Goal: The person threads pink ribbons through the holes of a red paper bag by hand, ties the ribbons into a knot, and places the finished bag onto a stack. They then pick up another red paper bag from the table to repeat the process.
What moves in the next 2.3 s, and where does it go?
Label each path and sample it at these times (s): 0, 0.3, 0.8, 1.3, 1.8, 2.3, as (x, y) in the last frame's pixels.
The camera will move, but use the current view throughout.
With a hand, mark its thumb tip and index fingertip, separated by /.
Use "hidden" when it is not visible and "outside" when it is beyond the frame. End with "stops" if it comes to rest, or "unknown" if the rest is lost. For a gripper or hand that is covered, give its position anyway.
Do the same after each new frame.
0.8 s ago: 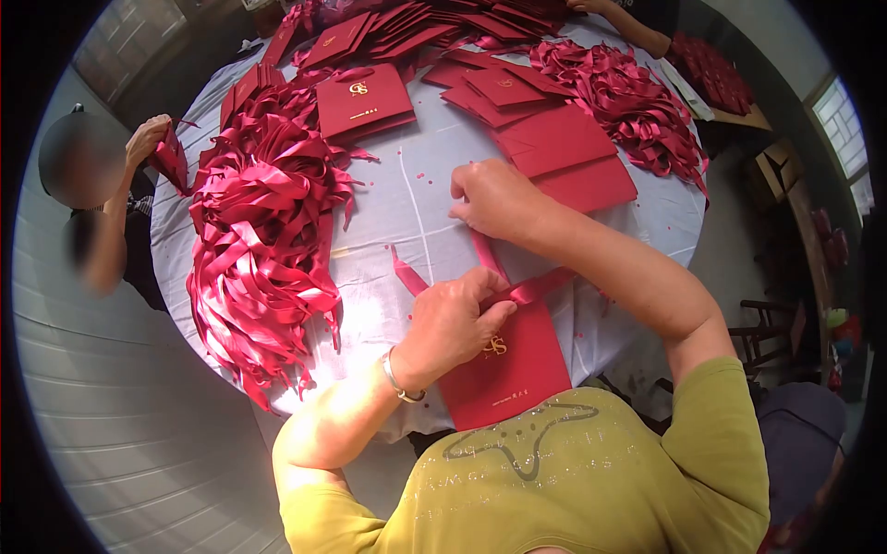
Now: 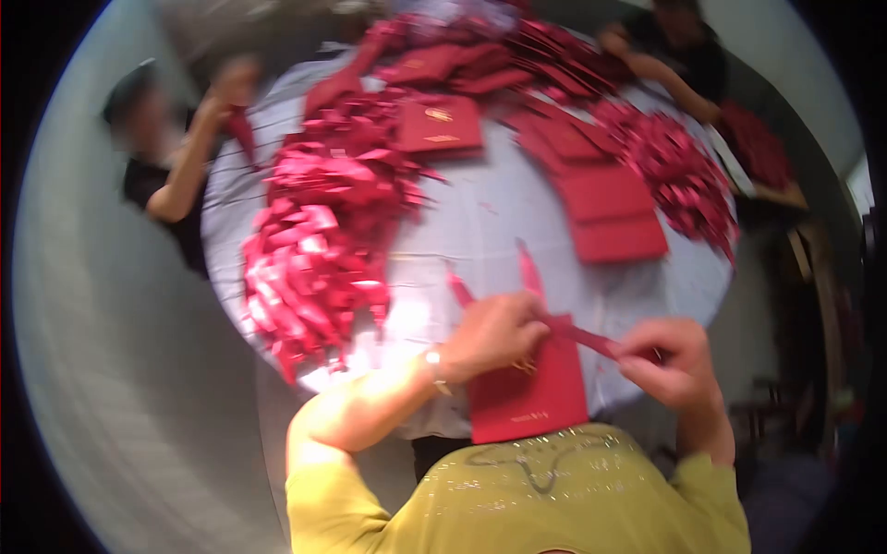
red paper bag with gold logo: (528, 381) (525, 379) (517, 373) (536, 361) (524, 367) (520, 369)
pink satin ribbon: (589, 339) (594, 314) (527, 295) (538, 288) stops
left hand: (541, 325)/(536, 317) (536, 321)/(536, 311) (514, 313)/(521, 292) (484, 321)/(497, 321) stops
right hand: (622, 365)/(618, 348) (624, 369)/(636, 329) (543, 332)/(546, 324) (556, 308)/(562, 296) (520, 326)/(517, 313) (516, 332)/(518, 328)

